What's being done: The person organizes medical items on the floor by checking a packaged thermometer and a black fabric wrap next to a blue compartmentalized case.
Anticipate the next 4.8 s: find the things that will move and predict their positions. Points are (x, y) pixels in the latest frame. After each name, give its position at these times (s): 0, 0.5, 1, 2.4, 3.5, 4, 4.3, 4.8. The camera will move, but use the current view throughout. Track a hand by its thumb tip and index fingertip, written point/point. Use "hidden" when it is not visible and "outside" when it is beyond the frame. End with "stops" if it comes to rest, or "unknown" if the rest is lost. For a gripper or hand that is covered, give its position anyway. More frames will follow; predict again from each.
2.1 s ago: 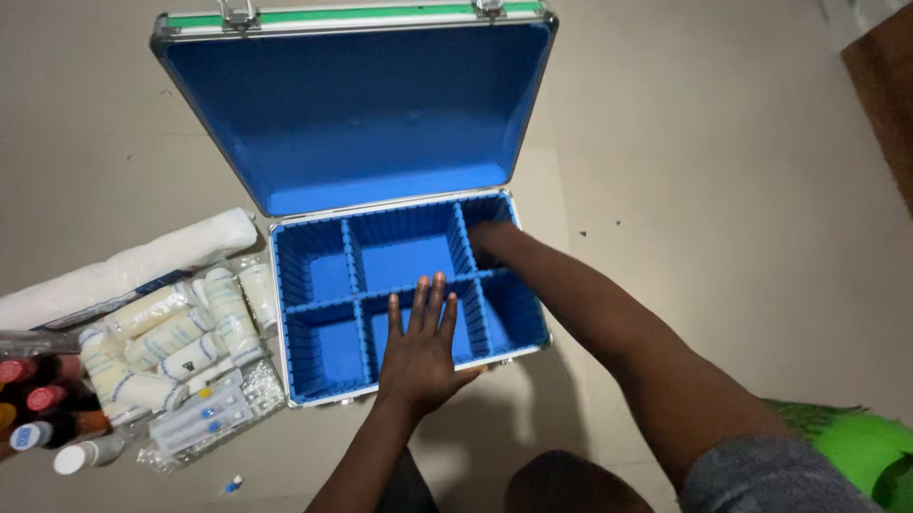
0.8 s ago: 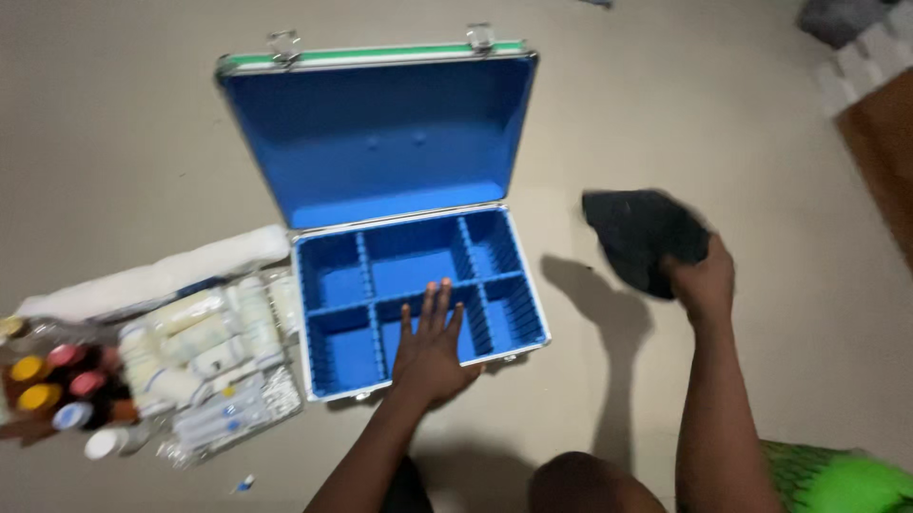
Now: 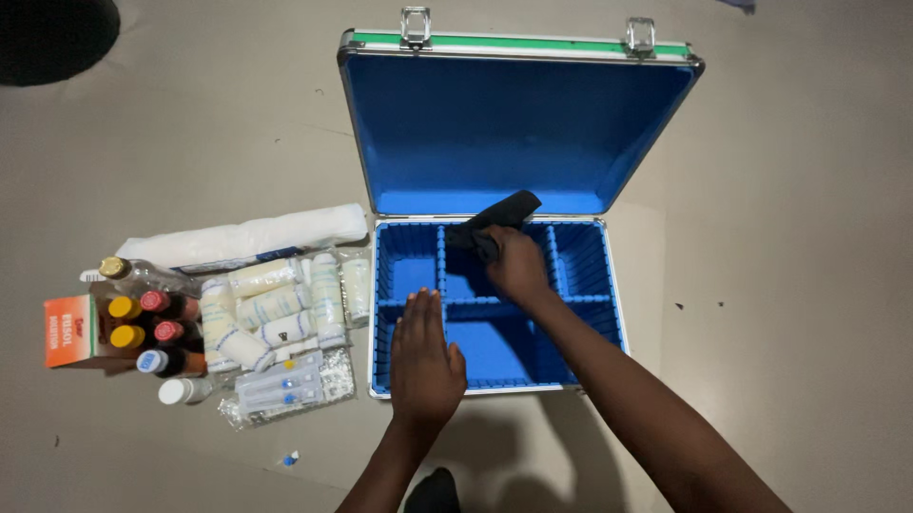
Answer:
black cloth: (489, 225) (456, 259) (483, 273) (490, 289) (721, 256) (852, 380) (758, 316) (514, 347)
left hand: (454, 343)/(436, 295) (445, 359)/(438, 297) (448, 357)/(441, 295) (441, 357)/(436, 298) (444, 365)/(439, 305) (450, 352)/(451, 292) (451, 354)/(449, 292) (437, 358)/(433, 301)
right hand: (489, 250)/(480, 228) (460, 278)/(453, 260) (493, 274)/(490, 269) (496, 282)/(487, 279) (757, 269)/(737, 236) (852, 359)/(872, 358) (795, 326)/(799, 317) (538, 338)/(526, 311)

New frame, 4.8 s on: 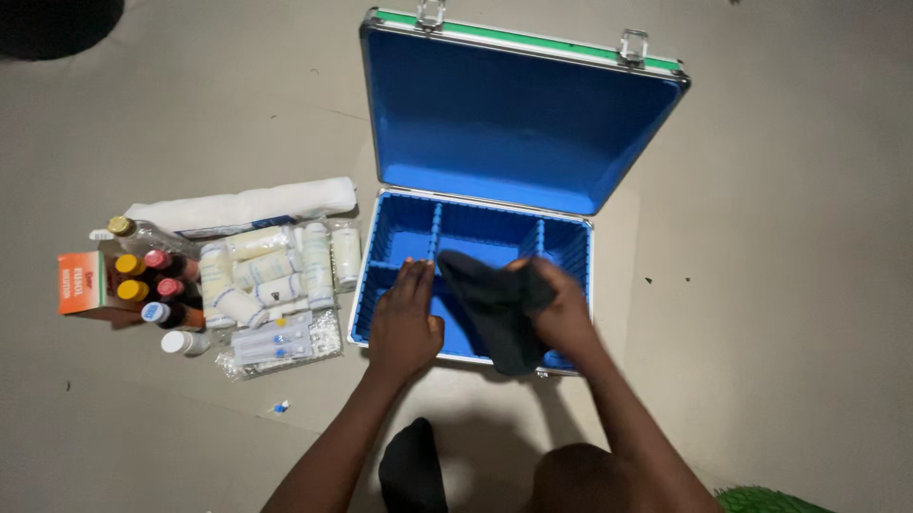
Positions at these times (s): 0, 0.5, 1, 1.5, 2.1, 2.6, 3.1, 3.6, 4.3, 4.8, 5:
black cloth: (499, 306) (446, 310) (455, 317) (465, 325) (447, 317) (468, 367) (554, 391) (374, 218) (406, 221) (416, 248) (419, 249)
left hand: (428, 316)/(426, 263) (404, 304)/(413, 266) (424, 305)/(420, 267) (422, 306)/(418, 264) (418, 309)/(410, 260) (410, 305)/(408, 263) (356, 300)/(358, 266) (357, 301)/(347, 265) stops
right hand: (522, 298)/(512, 273) (460, 341)/(445, 322) (462, 321)/(466, 316) (489, 347)/(492, 339) (463, 340)/(449, 334) (507, 391)/(480, 366) (566, 379)/(567, 373) (401, 232)/(387, 202) (399, 236)/(405, 228) (403, 246)/(401, 245) (409, 243)/(402, 243)

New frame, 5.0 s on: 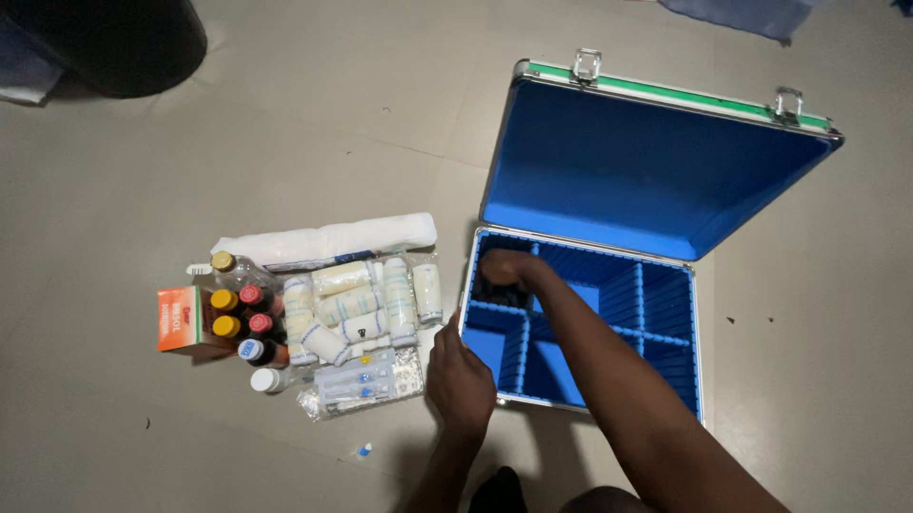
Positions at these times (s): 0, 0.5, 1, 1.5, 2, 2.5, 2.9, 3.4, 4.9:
black cloth: (498, 289) (489, 266) (497, 285) (457, 338) (472, 339) (495, 374) (491, 356) (483, 251) (664, 432)
left hand: (462, 346)/(454, 308) (467, 341)/(457, 315) (460, 342)/(451, 327) (442, 351)/(449, 330) (450, 338)/(458, 320) (448, 336)/(457, 317) (440, 338)/(453, 322) (451, 356)/(440, 338) (478, 370)/(468, 331)
right hand: (489, 282)/(479, 282) (488, 240)/(479, 228) (521, 280)/(507, 248) (472, 363)/(474, 360) (459, 360)/(466, 346) (459, 367)/(462, 365) (489, 356)/(474, 352) (514, 261)/(501, 231) (725, 469)/(695, 427)

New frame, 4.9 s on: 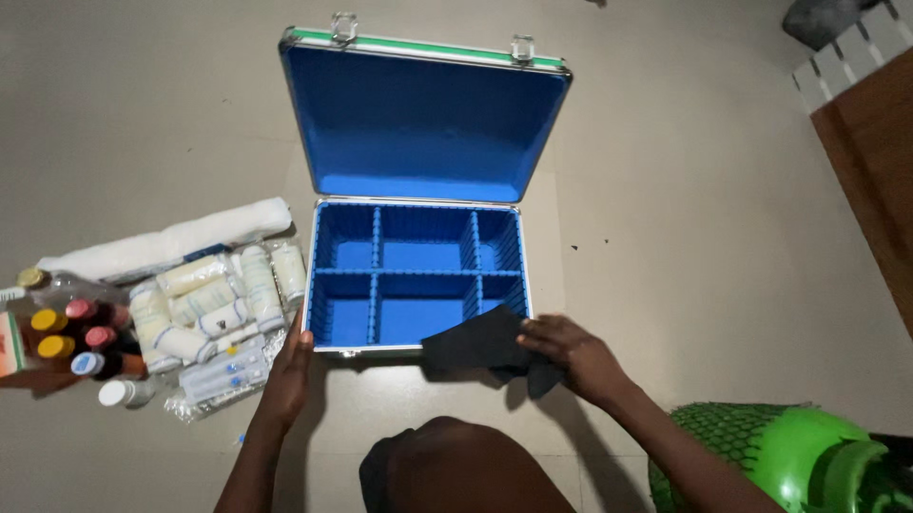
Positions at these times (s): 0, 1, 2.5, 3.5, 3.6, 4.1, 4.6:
black cloth: (492, 349) (313, 330) (143, 352) (206, 318) (210, 303) (279, 236) (439, 10)
left hand: (308, 328)/(306, 299) (322, 325)/(313, 314) outside (112, 412)/(83, 374) (114, 402)/(79, 368) (140, 286)/(140, 266) (373, 127)/(352, 113)
right hand: (542, 367)/(513, 338) (322, 300)/(310, 282) (161, 230)/(162, 235) (261, 224)/(261, 238) (272, 218)/(273, 229) (382, 190)/(385, 169) outside

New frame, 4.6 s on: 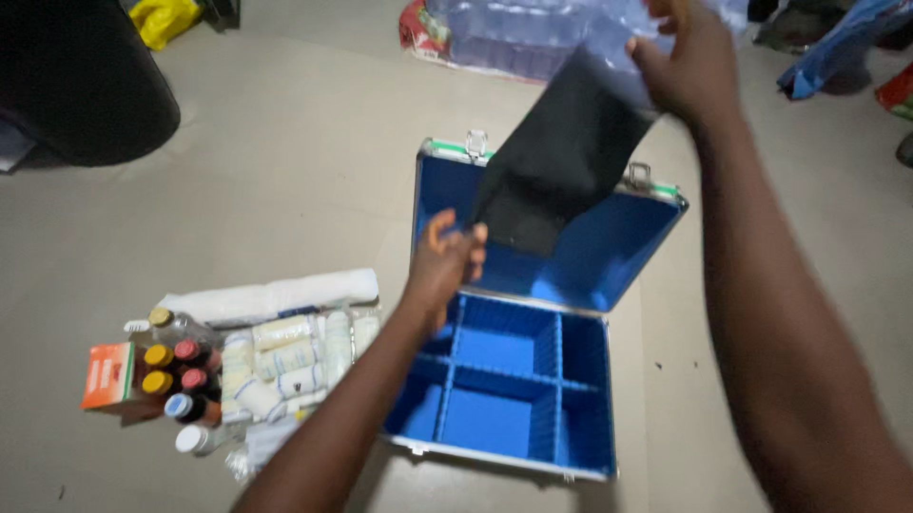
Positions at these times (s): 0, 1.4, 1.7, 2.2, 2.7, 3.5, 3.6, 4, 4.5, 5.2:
black cloth: (556, 154) (510, 212) stops
small blue and white piece: outside outside outside outside outside (234, 488) (232, 460) (243, 435) (243, 435) hidden
left hand: (475, 239)/(453, 222) (229, 457)/(177, 459) (253, 470)/(172, 470) (217, 501)/(180, 477) (214, 508)/(192, 485) (236, 490)/(233, 482) (234, 467)/(230, 458) (239, 463)/(233, 450) outside/(136, 492) (206, 407)/(202, 390)
right hand: (627, 44)/(641, 20) (352, 454)/(321, 402) (352, 446)/(322, 397) (347, 451)/(316, 398) (352, 446)/(324, 399) (351, 450)/(324, 400) (354, 450)/(324, 401) (355, 449)/(325, 403) (352, 449)/(324, 403) (347, 409)/(344, 375)

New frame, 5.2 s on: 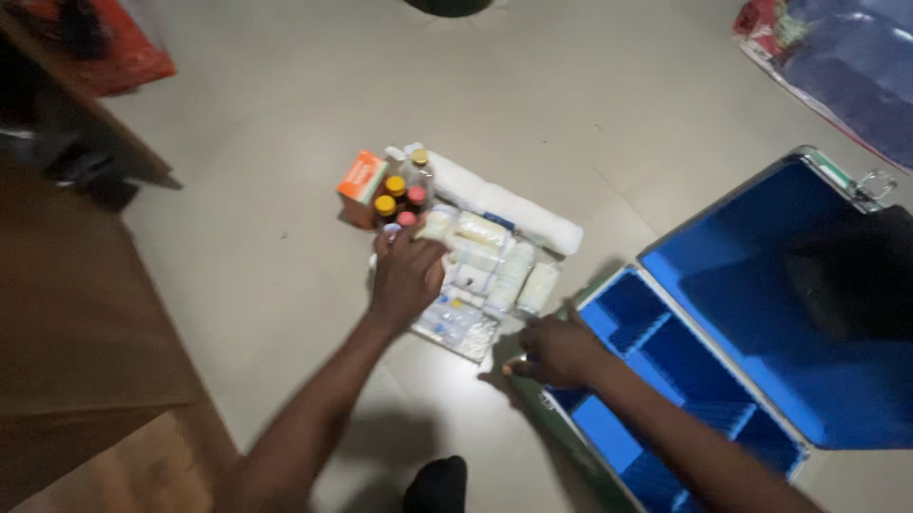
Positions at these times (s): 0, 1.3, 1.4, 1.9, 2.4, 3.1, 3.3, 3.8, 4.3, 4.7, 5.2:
black cloth: (853, 278) (853, 278) (853, 278) (853, 278) (853, 278) (853, 278) (853, 278) (853, 278) (853, 278) outside outside
left hand: (442, 266)/(448, 252) (597, 237)/(590, 119) (562, 291)/(543, 177) (467, 268)/(445, 181) (429, 268)/(430, 192) (470, 310)/(473, 238) (485, 341)/(483, 266) (589, 370)/(604, 317) (705, 391)/(712, 388) (733, 406)/(742, 400) (891, 381)/(850, 325)
right hand: (528, 343)/(537, 313) (717, 168)/(629, 105) (641, 243)/(568, 174) (483, 293)/(477, 212) (444, 295)/(458, 230) (478, 311)/(498, 255) (507, 360)/(525, 299) (637, 365)/(660, 319) outside outside outside/(905, 334)

